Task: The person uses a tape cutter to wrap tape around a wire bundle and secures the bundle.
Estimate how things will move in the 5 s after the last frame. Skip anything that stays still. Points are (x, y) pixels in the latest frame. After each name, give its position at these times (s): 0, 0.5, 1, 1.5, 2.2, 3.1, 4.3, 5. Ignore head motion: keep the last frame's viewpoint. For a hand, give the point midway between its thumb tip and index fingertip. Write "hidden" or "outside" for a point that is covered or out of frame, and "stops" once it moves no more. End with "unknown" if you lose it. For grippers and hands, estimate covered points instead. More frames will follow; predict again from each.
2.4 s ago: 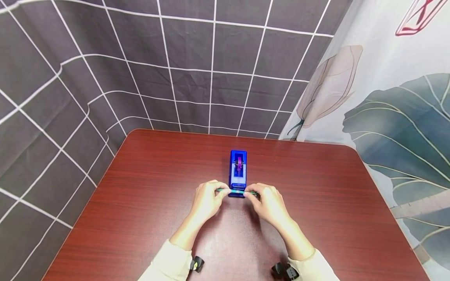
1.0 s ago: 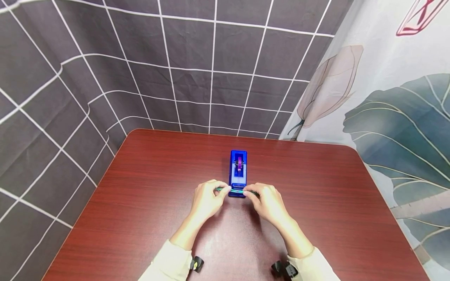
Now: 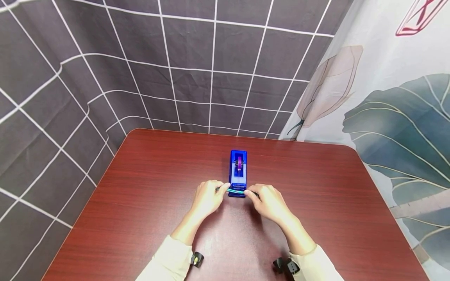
teal wire bundle: (237, 191) (237, 191) (237, 190) (237, 191) (237, 190) (237, 190) (237, 192) (237, 201)
left hand: (231, 188) (231, 188) (231, 188) (231, 188) (231, 188) (232, 188) (231, 192) (231, 201)

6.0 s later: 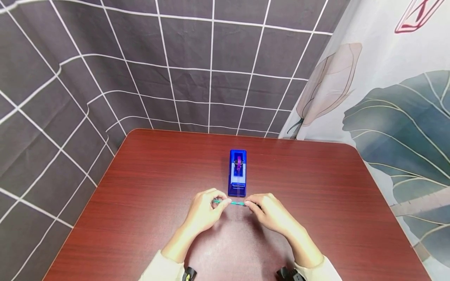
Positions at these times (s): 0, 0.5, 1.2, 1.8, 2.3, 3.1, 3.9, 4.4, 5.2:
teal wire bundle: (237, 203) (236, 202) (236, 202) (237, 200) (238, 196) stops
left hand: (232, 202) (228, 203) (227, 202) (225, 200) (225, 197) (229, 193) stops
right hand: (248, 207) (250, 205) (252, 206) (254, 204) (253, 201) (251, 196) stops

